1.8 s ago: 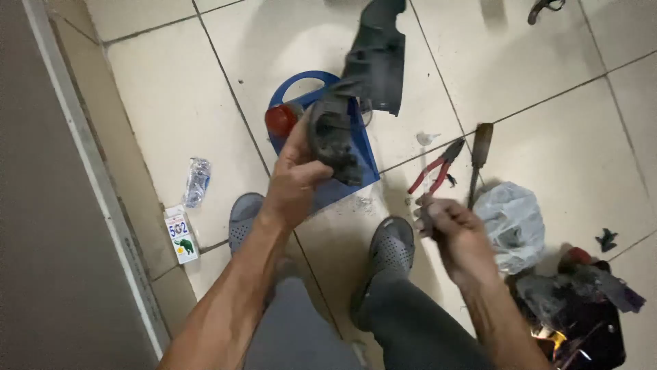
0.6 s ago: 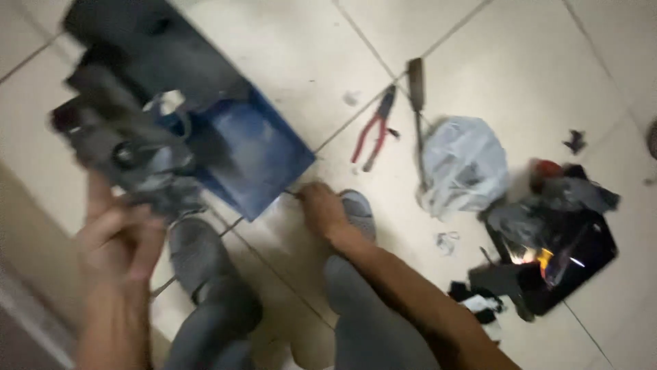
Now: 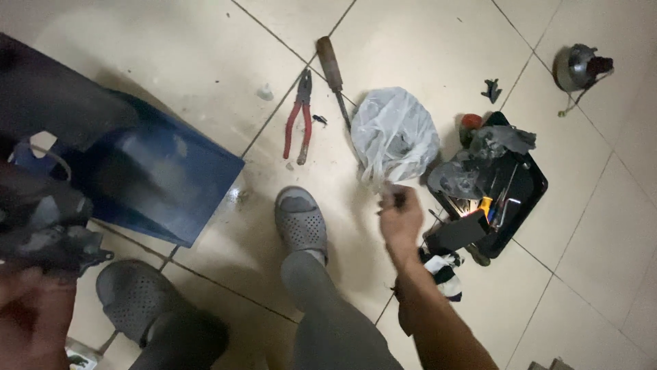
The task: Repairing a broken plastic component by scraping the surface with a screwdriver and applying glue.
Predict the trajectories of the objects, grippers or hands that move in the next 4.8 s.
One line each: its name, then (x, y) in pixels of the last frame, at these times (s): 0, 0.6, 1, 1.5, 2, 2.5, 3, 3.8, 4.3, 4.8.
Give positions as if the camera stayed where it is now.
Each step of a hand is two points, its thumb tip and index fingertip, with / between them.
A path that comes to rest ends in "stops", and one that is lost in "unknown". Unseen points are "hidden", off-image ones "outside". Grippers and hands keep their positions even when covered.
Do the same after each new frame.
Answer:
dark plastic scooter cover with red signal lamp: (41, 170) (55, 168) (57, 167) (39, 147) outside outside outside outside outside outside
small screwdriver with reddish handle: (395, 195) (400, 174) (408, 176) (406, 203) (142, 307) (99, 303) (80, 314) (65, 315) (78, 318) (74, 332)
left hand: (64, 283)/(35, 275) (73, 281)/(42, 268) (92, 288)/(59, 266) (66, 279)/outside outside outside outside outside outside outside
right hand: (386, 187)/(389, 191) (393, 171)/(394, 173) (407, 179)/(410, 181) (409, 214)/(411, 213) (164, 328)/(173, 308) (117, 321)/(114, 300) (104, 338)/(106, 309) (111, 327)/(67, 316) (96, 340)/(115, 311) (94, 349)/(98, 324)

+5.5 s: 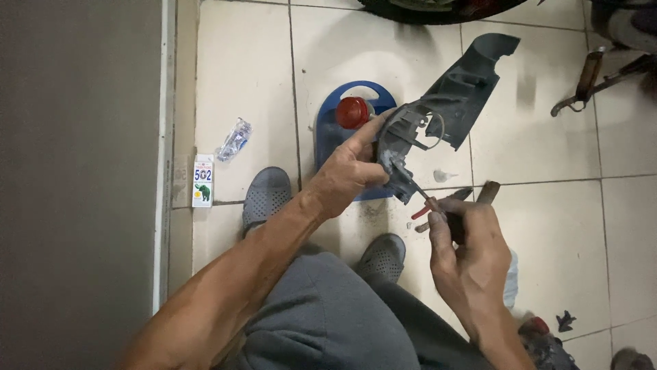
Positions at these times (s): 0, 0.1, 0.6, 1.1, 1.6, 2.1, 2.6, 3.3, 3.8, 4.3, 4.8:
dark plastic scooter cover with red signal lamp: (431, 108) (430, 108) (430, 106) (431, 106) (436, 91) stops
left hand: (388, 173)/(404, 112) (386, 177)/(406, 114) (388, 173)/(402, 112) (389, 174)/(405, 113) (397, 171)/(399, 106) (397, 172)/(401, 111) (397, 169)/(400, 110) (399, 182)/(399, 108) (397, 182)/(396, 110) (398, 172)/(396, 110) (399, 182)/(398, 108)

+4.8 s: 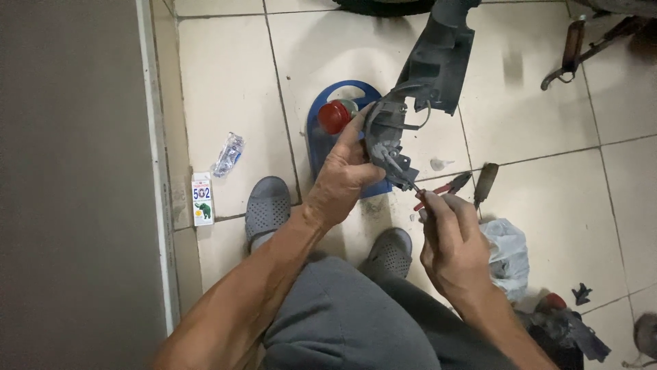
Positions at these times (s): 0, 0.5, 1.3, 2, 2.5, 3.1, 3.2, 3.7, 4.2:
dark plastic scooter cover with red signal lamp: (415, 88) (413, 89) (399, 79) (467, 111) (460, 114) (454, 113) stops
small screwdriver with reddish handle: (421, 194) (420, 194) (431, 184) (510, 173) (499, 173) (489, 173) (486, 173) stops
left hand: (387, 179)/(377, 105) (387, 179)/(375, 106) (377, 165)/(367, 91) (417, 194)/(429, 115) (409, 200)/(421, 120) (405, 196)/(414, 119) (405, 196)/(416, 121) (404, 196)/(415, 120) (399, 197)/(412, 121)
right hand: (425, 211)/(426, 193) (427, 210)/(427, 192) (439, 196)/(430, 185) (534, 184)/(534, 166) (518, 180)/(519, 168) (505, 177)/(506, 167) (503, 178)/(503, 167) (503, 181)/(507, 164) (503, 175)/(506, 161)

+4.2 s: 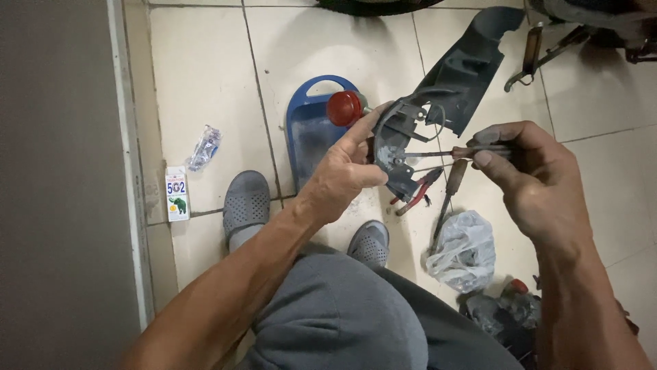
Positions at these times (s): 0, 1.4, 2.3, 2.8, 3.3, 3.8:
dark plastic scooter cover with red signal lamp: (429, 98) (432, 99) (363, 89) (324, 78) (292, 51) (298, 47)
small screwdriver with reddish handle: (459, 153) (455, 149) (409, 205) (378, 199) (348, 175) (335, 151)
left hand: (382, 177)/(393, 106) (384, 178)/(396, 108) (345, 147)/(344, 75) (309, 130)/(298, 63) (289, 118)/(273, 50) (291, 117)/(281, 59)
right hand: (476, 157)/(478, 143) (473, 153)/(478, 134) (418, 216)/(418, 204) (381, 205)/(384, 199) (348, 177)/(347, 171) (334, 152)/(333, 153)

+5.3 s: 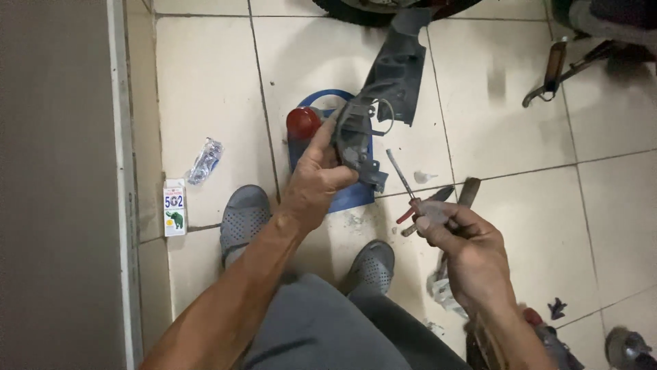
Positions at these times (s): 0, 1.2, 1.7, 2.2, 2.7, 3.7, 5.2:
dark plastic scooter cover with red signal lamp: (375, 101) (372, 107) (375, 106) (374, 105) (376, 105) (379, 103) (347, 100)
small screwdriver with reddish handle: (416, 203) (402, 200) (400, 200) (409, 198) (409, 200) (402, 201) (349, 229)
left hand: (359, 170)/(352, 110) (347, 182)/(349, 117) (353, 191)/(345, 115) (352, 190)/(346, 114) (358, 190)/(351, 113) (354, 190)/(348, 115) (320, 159)/(314, 102)
right hand: (419, 222)/(419, 206) (401, 217)/(398, 203) (396, 212)/(393, 207) (408, 211)/(403, 205) (409, 211)/(412, 203) (404, 211)/(399, 200) (418, 172)/(421, 179)

